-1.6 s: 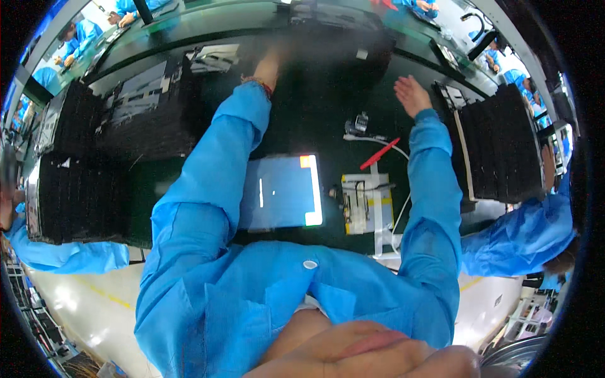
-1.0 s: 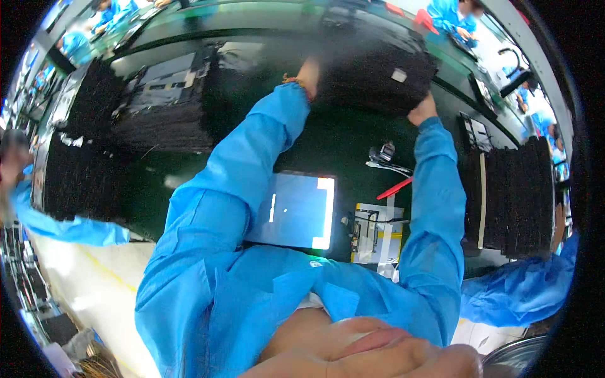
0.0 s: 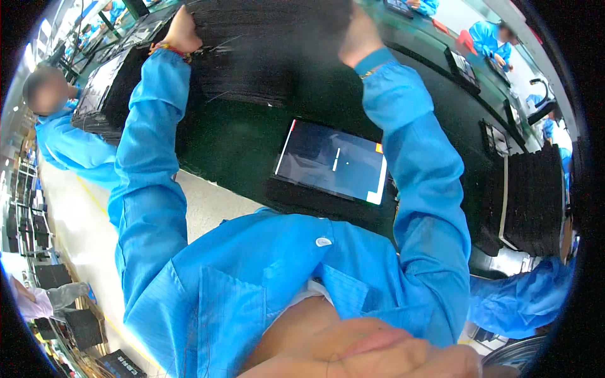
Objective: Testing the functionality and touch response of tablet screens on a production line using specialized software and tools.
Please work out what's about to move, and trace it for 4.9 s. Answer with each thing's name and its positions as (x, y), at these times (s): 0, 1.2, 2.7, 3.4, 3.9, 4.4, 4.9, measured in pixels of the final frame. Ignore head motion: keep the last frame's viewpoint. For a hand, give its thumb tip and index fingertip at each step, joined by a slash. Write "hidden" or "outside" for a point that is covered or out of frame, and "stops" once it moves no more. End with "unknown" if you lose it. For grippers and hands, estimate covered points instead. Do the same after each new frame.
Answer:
stack of black foam trays with screens: (269, 24) (239, 29) stops
left hand: (198, 16)/(212, 3) (162, 60)/(174, 50) (286, 101)/(308, 116) stops
right hand: outside (370, 63)/(354, 56) (395, 184)/(398, 174) (391, 184)/(396, 173) (386, 192)/(418, 153) (365, 203)/(366, 192) (347, 217)/(355, 209)

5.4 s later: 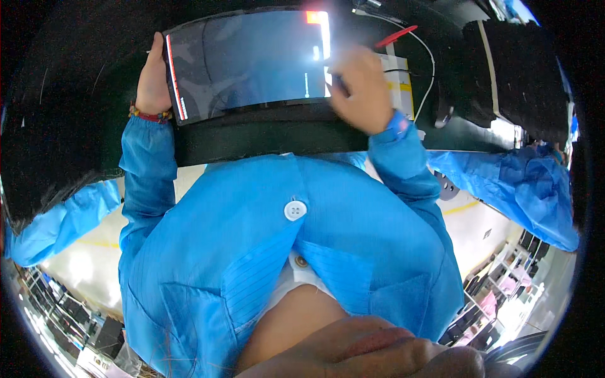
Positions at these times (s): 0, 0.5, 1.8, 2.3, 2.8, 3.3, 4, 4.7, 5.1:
red pen: (397, 36) (397, 36) (397, 36) (397, 36) (397, 36) (397, 36) (397, 36) (397, 36) (408, 51)
white USB cable: (422, 42) (426, 44) (427, 59) (424, 57) (421, 55) (418, 52) (421, 46) stops
right hand: (325, 87)/(335, 75) (371, 23)/(373, 13) (348, 60)/(347, 53) (344, 61)/(344, 48) (341, 64)/(344, 50) (344, 66)/(344, 50) (371, 57)/(371, 36) (335, 83)/(351, 30) (376, 64)/(375, 55)

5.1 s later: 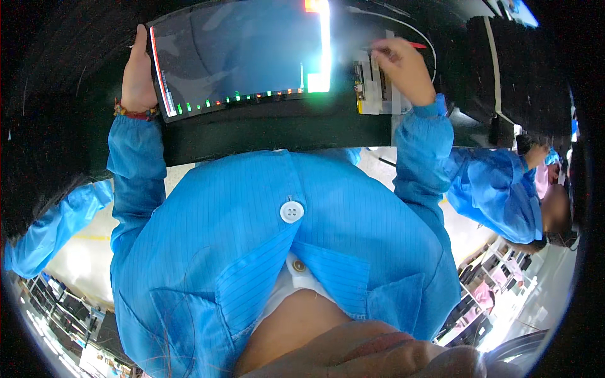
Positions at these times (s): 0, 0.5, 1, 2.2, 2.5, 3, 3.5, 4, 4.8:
tablet screen panel: (239, 55) (238, 57) (239, 52) (241, 54) (238, 54) (267, 63) (245, 65) (246, 40) (250, 3)
black foam tray: (252, 110) (252, 110) (252, 110) (252, 110) (252, 110) (252, 110) (252, 110) (251, 65) (252, 12)
red pen: (408, 44) (388, 24) (397, 31) (397, 31) (397, 31) (397, 31) (397, 31) (396, 26) outside
left hand: (144, 30)/(176, 27) (145, 30)/(177, 27) (145, 29)/(177, 26) (147, 26)/(181, 20) (161, 46)/(172, 33) (176, 133)/(192, 125) (163, 97)/(185, 76) unknown
right hand: (373, 57)/(372, 46) (385, 47)/(383, 43) (385, 48)/(384, 43) (355, 70)/(365, 38) (361, 70)/(375, 42) (371, 45)/(363, 13) (359, 44)/(359, 30) (411, 36)/(411, 26) outside

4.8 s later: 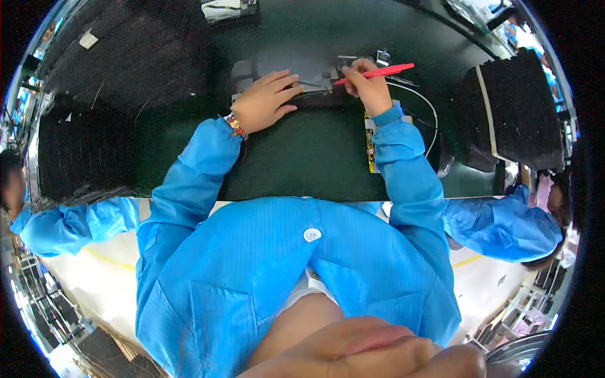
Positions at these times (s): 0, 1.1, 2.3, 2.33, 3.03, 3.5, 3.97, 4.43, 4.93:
tablet screen panel: (286, 76) (287, 62) (290, 3) (284, 0) outside outside stops
black foam tray: (288, 85) (287, 70) (289, 13) (284, 10) (268, 7) (254, 6) stops
red pen: (375, 73) (415, 84) (415, 108) stops
tablet screen panel: hidden hidden hidden hidden (87, 0) outside (305, 119) (310, 128) (309, 142)
black foam tray: hidden hidden hidden hidden (93, 5) outside (308, 134) (311, 142) (316, 157)
left hand: (292, 106)/(300, 88) (295, 96)/(304, 78) (306, 18)/(320, 4) (298, 18)/(315, 5) unknown
right hand: (345, 68)/(342, 67) (379, 70)/(387, 71) (344, 2)/outside outside outside outside (376, 137)/(371, 112) (374, 147)/(366, 125) (375, 154)/(366, 135)

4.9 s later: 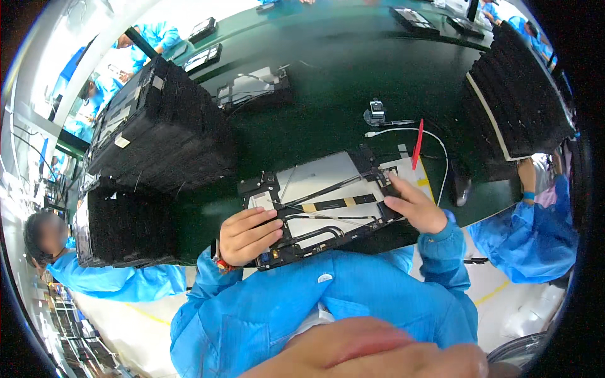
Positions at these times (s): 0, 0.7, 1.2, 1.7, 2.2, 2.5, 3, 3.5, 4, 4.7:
tablet screen panel: (320, 208) (336, 228) (337, 230) (328, 215) (323, 217) (315, 207) (319, 206) (309, 206) (292, 204) (293, 198)
left hand: (269, 240)/(278, 228) (287, 252)/(300, 245) (290, 253)/(300, 247) (288, 241)/(298, 234) (286, 243)/(294, 233) (255, 219)/(257, 203) (270, 192)/(276, 191) (337, 242)/(351, 215) (326, 240)/(343, 220) (376, 199)/(373, 191)
right hand: (384, 205)/(377, 186) (365, 239)/(346, 206) (366, 235)/(358, 211) (368, 226)/(361, 199) (368, 209)/(356, 190) (416, 151)/(400, 137) (389, 168)/(387, 163) (368, 180)/(367, 173) (391, 182)/(389, 173) (386, 190)/(380, 187)

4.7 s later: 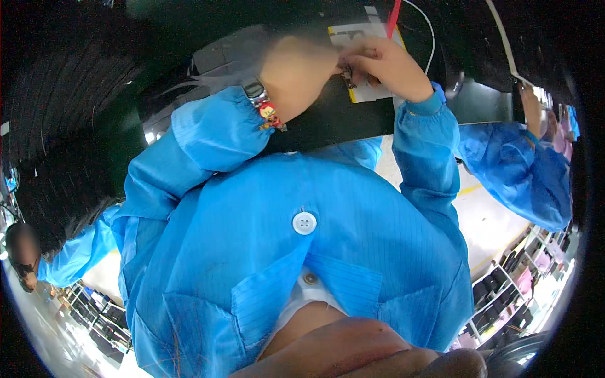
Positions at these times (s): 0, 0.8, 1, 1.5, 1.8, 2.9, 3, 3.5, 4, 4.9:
left hand: (335, 72)/(330, 62) (328, 73)/(318, 66) (328, 74)/(318, 66) (324, 73)/(316, 68) (328, 72)/(318, 68) (342, 60)/(334, 47) (346, 54)/(338, 43) (314, 53)/(311, 39) (317, 61)/(312, 52) (311, 64)/(309, 58)
right hand: (349, 61)/(341, 57) (351, 52)/(348, 47) (350, 53)/(347, 47) (345, 63)/(345, 51) (351, 60)/(352, 54) (344, 39)/(340, 35) (357, 39)/(352, 35) (339, 54)/(353, 50) (351, 45)/(352, 45) (348, 41)/(349, 41)

